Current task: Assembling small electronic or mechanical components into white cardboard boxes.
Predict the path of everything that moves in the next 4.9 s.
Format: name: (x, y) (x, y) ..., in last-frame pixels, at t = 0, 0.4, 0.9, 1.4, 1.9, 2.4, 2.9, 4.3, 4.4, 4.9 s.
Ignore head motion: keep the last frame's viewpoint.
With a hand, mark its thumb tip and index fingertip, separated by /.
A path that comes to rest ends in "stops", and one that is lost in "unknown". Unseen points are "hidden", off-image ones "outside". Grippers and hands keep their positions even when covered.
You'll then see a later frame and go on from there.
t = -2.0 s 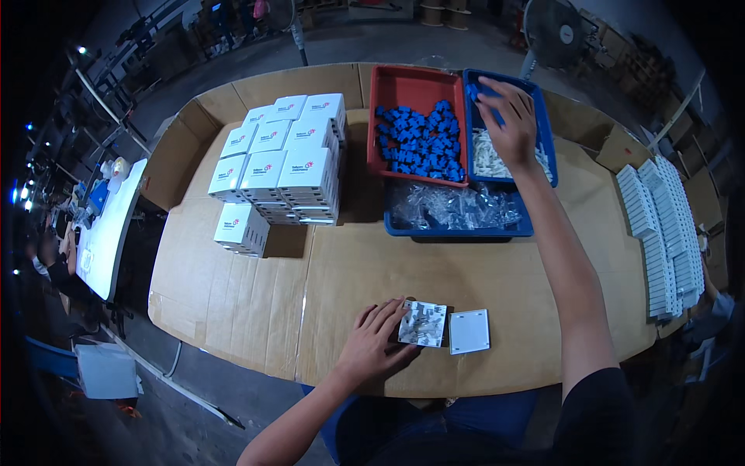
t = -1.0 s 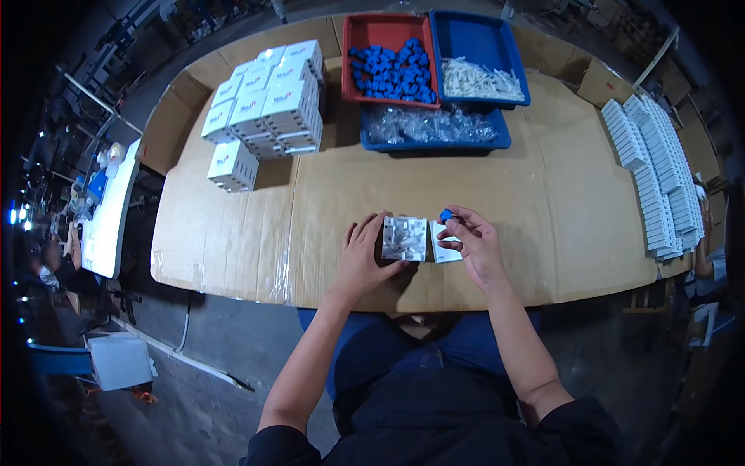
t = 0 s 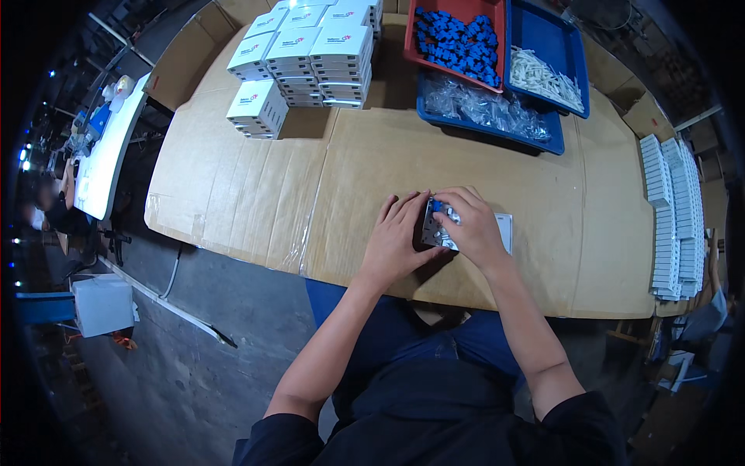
small blue plastic connector: (436, 206) (433, 207) (434, 207) (434, 196) (434, 195) (448, 264) (489, 281) stops
white box base with bagged parts: (440, 227) (440, 227) (440, 227) (441, 217) (430, 215) (424, 246) (465, 262) (466, 267) stops
white square lid with logo: (501, 233) (501, 233) (501, 233) (493, 227) (515, 233) (515, 229) (530, 255) (488, 262) (488, 263) (488, 256)
left hand: (442, 248)/(428, 192) (443, 247)/(428, 193) (442, 248)/(429, 193) (436, 249)/(428, 192) (435, 243)/(413, 187) (394, 229)/(435, 218) (442, 236)/(486, 244) (446, 238)/(483, 247) (447, 237)/(483, 247) (452, 238)/(490, 246)
right hand: (439, 216)/(441, 198) (439, 216)/(439, 200) (439, 215)/(439, 200) (458, 226)/(458, 198) (523, 232)/(521, 229) (498, 236)/(519, 207) (538, 238)/(502, 206) (480, 253)/(457, 242) (479, 253)/(457, 239) (487, 245)/(463, 237)

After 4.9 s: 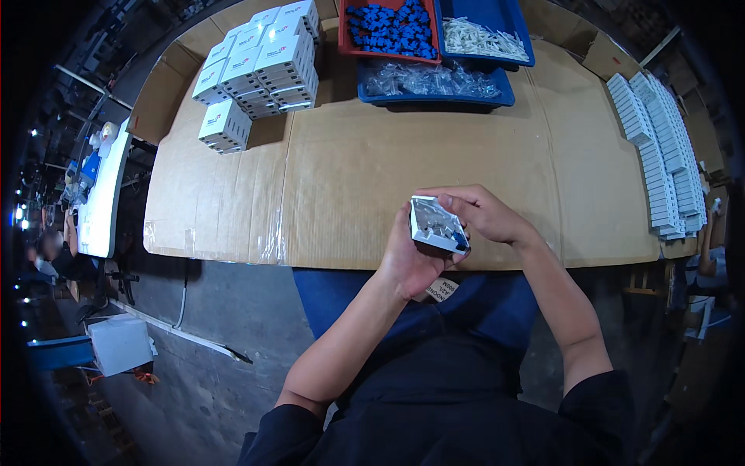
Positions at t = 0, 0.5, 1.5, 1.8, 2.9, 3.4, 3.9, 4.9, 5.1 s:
white box base with bagged parts: (438, 228) (434, 229) (434, 228) (437, 224) (436, 223) (438, 223) (428, 225) (442, 237) (447, 240)
white square lid with logo: (436, 207) (432, 209) (429, 206) (435, 204) (429, 204) (430, 203) (428, 214) (445, 243) (451, 246)
left hand: (410, 203)/(449, 204) (405, 204)/(445, 201) (406, 196)/(446, 202) (408, 197)/(446, 198) (403, 197)/(446, 194) (405, 194)/(444, 193) (403, 197)/(441, 195) (442, 257)/(450, 220) (449, 261)/(459, 226)
right hand: (439, 201)/(420, 200) (432, 209)/(415, 199) (432, 203)/(416, 199) (435, 198)/(417, 197) (436, 203)/(418, 192) (435, 203)/(417, 193) (429, 221)/(415, 199) (463, 241)/(457, 218) (467, 246)/(463, 221)

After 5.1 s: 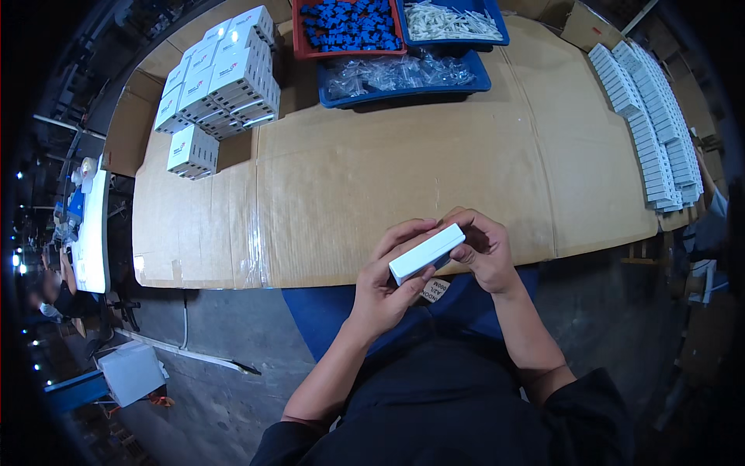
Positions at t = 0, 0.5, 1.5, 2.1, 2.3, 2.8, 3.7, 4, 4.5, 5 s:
white box base with bagged parts: (426, 252) (421, 216) (429, 249) (426, 246) (427, 232) (429, 241) (482, 211) (583, 148) (627, 121) hidden
white square lid with logo: (430, 259) (419, 233) (431, 260) (428, 256) (430, 246) (438, 250) (490, 218) (587, 154) (628, 126) hidden
left hand: (430, 274)/(436, 236) (378, 237)/(381, 212) (417, 272)/(410, 243) (420, 273)/(405, 228) (414, 265)/(398, 226) (371, 234)/(411, 218) (428, 279)/(412, 279) (405, 253)/(391, 269) (417, 234)/(413, 225) (423, 238)/(414, 223)
right hand: (447, 256)/(442, 229) (433, 248)/(437, 216) (437, 272)/(435, 237) (436, 264)/(435, 238) (445, 241)/(446, 213) (456, 238)/(451, 208) (468, 246)/(494, 184) (573, 147)/(592, 140) (617, 116)/(634, 125) (610, 109)/(626, 116)

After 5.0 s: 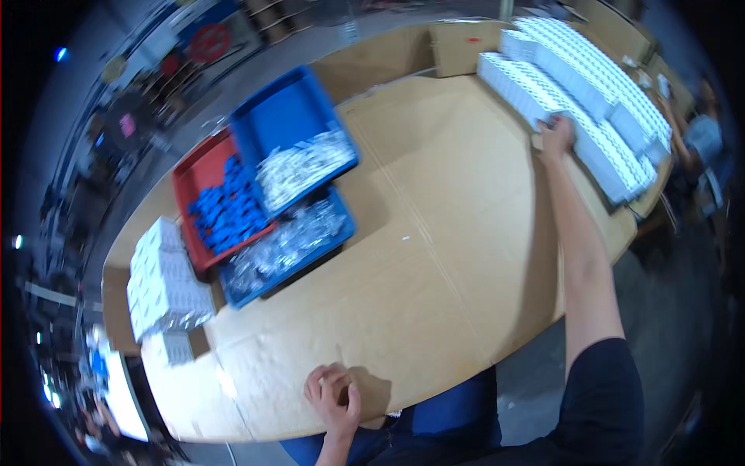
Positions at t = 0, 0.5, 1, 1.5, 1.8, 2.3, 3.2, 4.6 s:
closed white box with logo: (145, 242) (145, 242) (145, 242) (145, 242) (156, 225) (151, 220) (234, 354) (336, 385)
left hand: (353, 387)/(342, 377) (360, 382)/(347, 373) (360, 384)/(352, 377) (361, 386)/(361, 377) (364, 389)/(366, 378) (364, 391)/(361, 382) (295, 373)/(323, 360) (317, 379)/(346, 364)
right hand: (536, 120)/(557, 116) (534, 160)/(537, 148) (356, 329)/(355, 310) (146, 246)/(151, 230) (149, 224)/(160, 205) (150, 224)/(159, 204) (237, 347)/(213, 305) (333, 418)/(322, 370)

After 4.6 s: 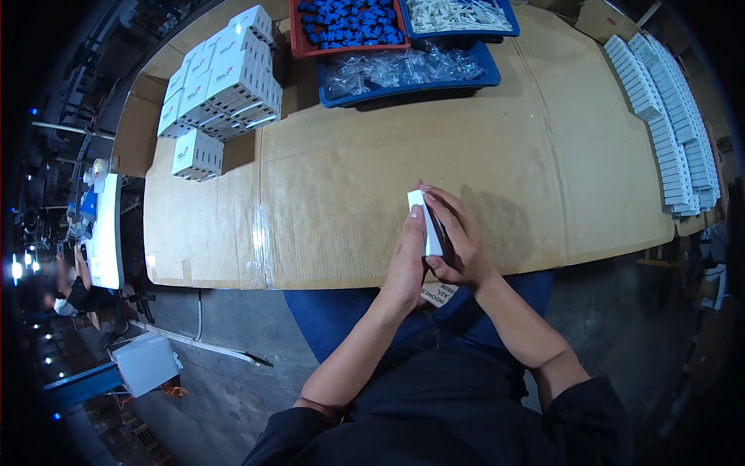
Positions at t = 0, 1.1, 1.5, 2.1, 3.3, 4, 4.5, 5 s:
closed white box with logo: (426, 225) (412, 224) (399, 225) (402, 232) (395, 258) (392, 258) (394, 240) (413, 257)
left hand: (412, 208)/(437, 208) (394, 211)/(408, 195) (392, 218)/(388, 189) (394, 238)/(387, 197) (410, 285)/(377, 219) (393, 286)/(378, 226) (362, 241)/(389, 201) (389, 239)/(431, 227)
right hand: (421, 261)/(427, 197) (432, 249)/(417, 198) (407, 251)/(411, 210) (414, 262)/(413, 221) (398, 263)/(394, 231) (404, 264)/(392, 239) (404, 292)/(402, 220) (417, 300)/(408, 227)

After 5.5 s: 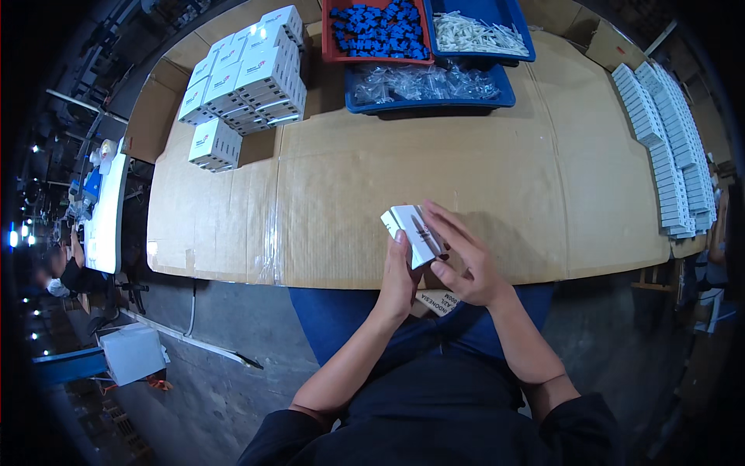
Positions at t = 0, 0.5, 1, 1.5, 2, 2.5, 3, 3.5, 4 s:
closed white box with logo: (412, 235) (406, 238) (407, 244) (400, 248) (418, 238) (401, 236) (409, 239) (404, 240) (413, 256)
left hand: (394, 231)/(421, 221) (397, 232)/(421, 232) (397, 237)/(423, 244) (389, 245)/(411, 245) (440, 275)/(391, 203) (383, 238)/(387, 200) (399, 257)/(399, 209) (392, 253)/(387, 205) (426, 279)/(392, 212)
right hand: (435, 264)/(429, 215) (427, 259)/(421, 227) (427, 261)/(423, 231) (420, 267)/(417, 235) (427, 246)/(419, 225) (406, 270)/(410, 226) (423, 276)/(423, 233) (422, 272)/(416, 232) (412, 254)/(413, 227)

